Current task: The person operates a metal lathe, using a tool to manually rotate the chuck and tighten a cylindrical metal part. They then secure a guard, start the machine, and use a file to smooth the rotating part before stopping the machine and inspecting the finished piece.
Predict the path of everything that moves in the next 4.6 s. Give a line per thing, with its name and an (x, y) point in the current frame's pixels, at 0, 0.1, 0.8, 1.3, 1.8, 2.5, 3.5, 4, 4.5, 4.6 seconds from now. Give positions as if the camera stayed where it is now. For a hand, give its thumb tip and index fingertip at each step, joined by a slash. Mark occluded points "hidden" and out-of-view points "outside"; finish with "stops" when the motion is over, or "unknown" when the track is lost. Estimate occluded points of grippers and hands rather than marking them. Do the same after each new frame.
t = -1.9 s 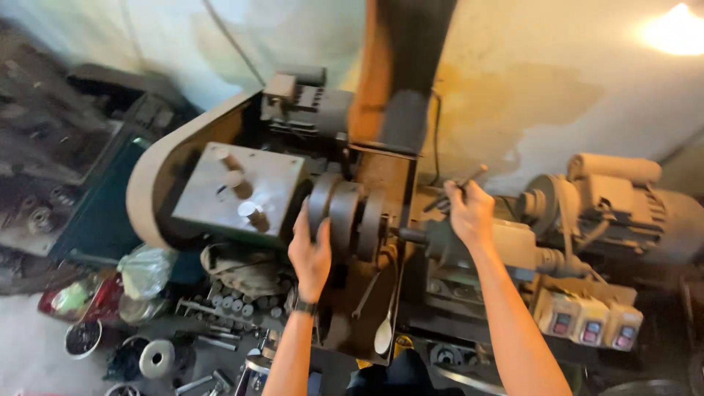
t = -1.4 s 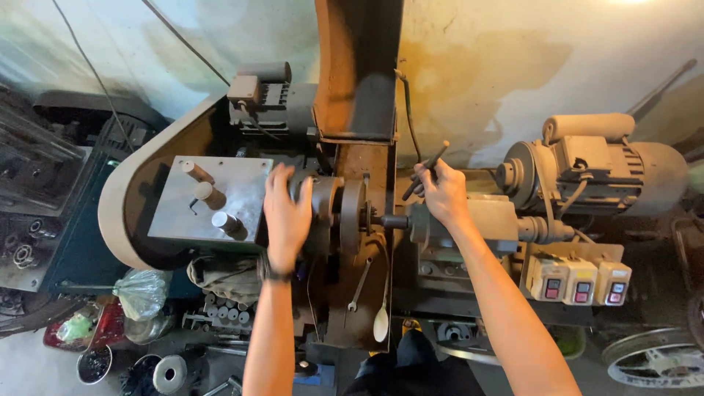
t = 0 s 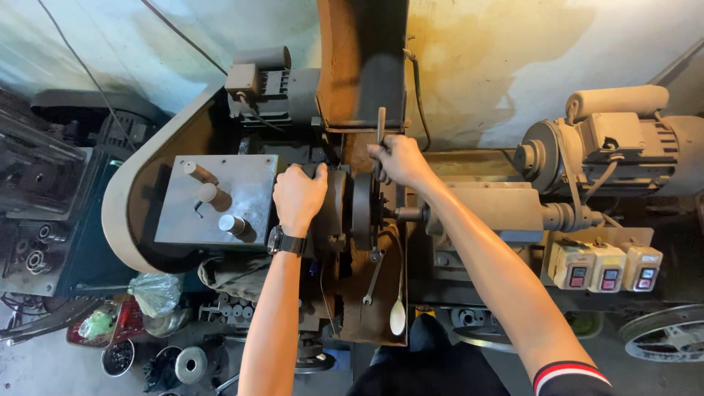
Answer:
dark metal rod tool: (380, 145) (391, 139) (445, 154) (447, 153) (448, 155) (459, 150) (454, 147) (437, 159) stops
left hand: (324, 166)/(302, 178) (323, 166)/(302, 178) (322, 245)/(285, 234) (313, 223)/(291, 207) (312, 186)/(292, 171) (316, 185)/(293, 172) (318, 175)/(301, 172) (320, 247)/(291, 235) (314, 225)/(290, 213) (319, 250)/(295, 240)
right hand: (371, 145)/(380, 158) (383, 135)/(391, 148) (439, 154)/(445, 153) (441, 152)/(444, 150) (442, 156)/(445, 153) (450, 145)/(450, 151) (447, 139)/(447, 144) (435, 155)/(431, 154) stops

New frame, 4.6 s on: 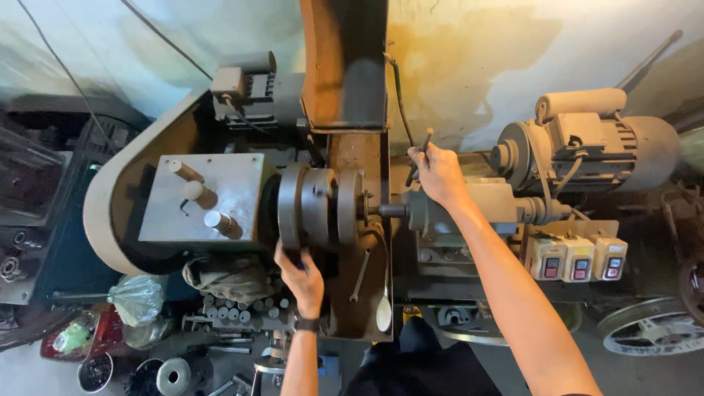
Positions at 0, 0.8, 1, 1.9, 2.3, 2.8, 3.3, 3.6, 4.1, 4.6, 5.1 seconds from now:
dark metal rod tool: (419, 157) (374, 140) (366, 142) (425, 151) (426, 155) (425, 151) (427, 154) (429, 151) (431, 150) (394, 139) (367, 143)
left hand: (305, 247)/(281, 238) (308, 163)/(293, 171) (311, 161)/(293, 171) (313, 263)/(285, 247) (306, 171)/(285, 160) (311, 266)/(285, 252) (307, 167)/(285, 169) (302, 231)/(279, 217) (308, 170)/(288, 153) (308, 167)/(290, 175) (310, 164)/(292, 175)
right hand: (414, 150)/(413, 153) (371, 126)/(373, 141) (358, 132)/(363, 147) (422, 143)/(421, 146) (424, 148)/(421, 149) (420, 145)/(419, 147) (423, 145)/(421, 149) (423, 142)/(422, 146) (427, 139)/(425, 147) (393, 124)/(389, 137) (358, 135)/(364, 154)

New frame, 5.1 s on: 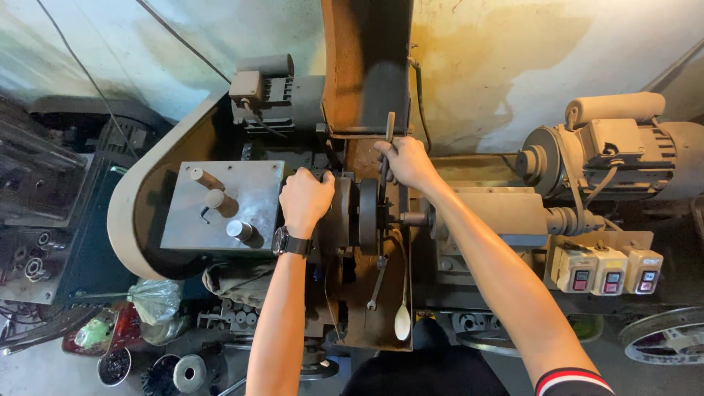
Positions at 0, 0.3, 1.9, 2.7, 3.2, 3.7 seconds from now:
round metal lathe chuck: (340, 213) (338, 215) (333, 216) (350, 208) (358, 214) (351, 213)
dark metal rod tool: (387, 151) (421, 137) (428, 289) (375, 297) stops
small steel wrench: (377, 285) (377, 285) (377, 285) (402, 270) (416, 261) (406, 246)
left hand: (329, 173)/(310, 184) (325, 174)/(308, 181) (323, 246)/(300, 232) (321, 167)/(314, 178) (332, 165)/(322, 175) (327, 170)/(315, 181)
right hand: (378, 142)/(383, 162) (414, 127)/(413, 140) (433, 290)/(428, 285) (388, 251)/(390, 240) (416, 222)/(415, 215) (409, 233)/(408, 224)

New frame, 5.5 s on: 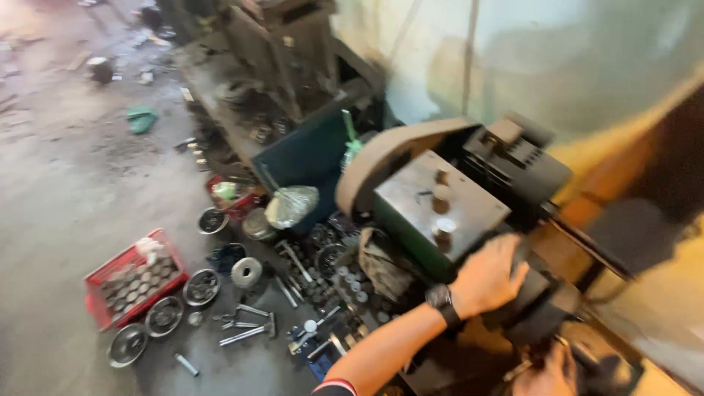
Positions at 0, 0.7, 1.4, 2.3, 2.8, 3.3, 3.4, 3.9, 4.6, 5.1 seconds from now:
round metal lathe chuck: (526, 297) (506, 285) (507, 278) (505, 279) (505, 281) (504, 282) (503, 282) (505, 284) (497, 279) (506, 284)
left hand: (526, 269)/(512, 242) (532, 251)/(516, 233) (506, 281)/(500, 253) (522, 261)/(513, 237) (523, 261)/(514, 238) (521, 262)/(512, 238) (515, 266)/(509, 241) (527, 263)/(520, 234) (489, 293)/(482, 266) (530, 261)/(517, 239)

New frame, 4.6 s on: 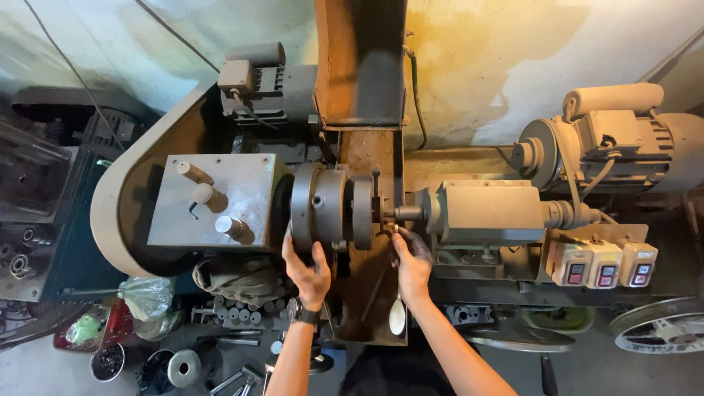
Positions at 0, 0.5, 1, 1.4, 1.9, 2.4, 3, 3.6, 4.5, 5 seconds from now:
dark metal rod tool: (373, 296) (373, 296) (373, 296) (366, 285) (345, 321) (344, 323) (361, 329) (363, 323) (367, 319) (368, 318)
small steel wrench: (394, 249) (390, 245) (387, 295) (383, 287) stops
small metal handwheel with crank: (311, 363) (311, 363) (311, 363) (311, 363) (311, 363) (293, 356) (295, 359) (291, 355) (297, 354) (298, 355)
left hand: (315, 238)/(288, 225) (316, 188)/(296, 177) (314, 185)/(295, 175) (280, 284)/(269, 272) (283, 366)/(288, 374) (320, 381)/(321, 377) (327, 377)/(326, 368) (285, 358)/(265, 368) (272, 352)/(275, 360) (273, 348)/(276, 357)
right hand: (397, 236)/(395, 229) (389, 231)/(387, 225) (387, 277)/(387, 261) (377, 291)/(365, 285) (332, 330)/(334, 324) (335, 336)/(336, 334) (349, 337)/(343, 334) (351, 330)/(345, 326) (357, 325)/(350, 323) (359, 325)/(352, 323)

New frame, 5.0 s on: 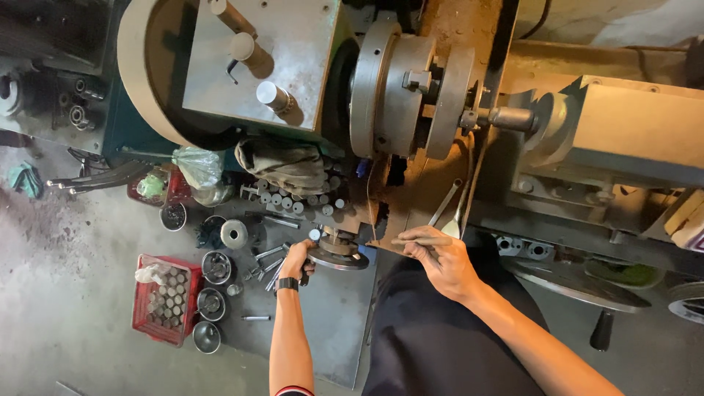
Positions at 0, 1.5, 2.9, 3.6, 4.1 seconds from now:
round metal lathe chuck: (405, 95) (391, 104) (400, 106) (406, 105) (397, 104)
dark metal rod tool: (421, 240) (583, 92) (486, 232) (493, 217) outside
small metal handwheel with crank: (337, 256) (360, 313) stops
left hand: (312, 242)/(313, 251) (376, 172)/(349, 150) (387, 45)/(362, 42) (391, 73)/(361, 38) (393, 34)/(369, 48)
right hand: (410, 246)/(402, 241) (556, 93)/(555, 88) (473, 231)/(464, 227) (492, 215)/(475, 216) outside/(505, 19)

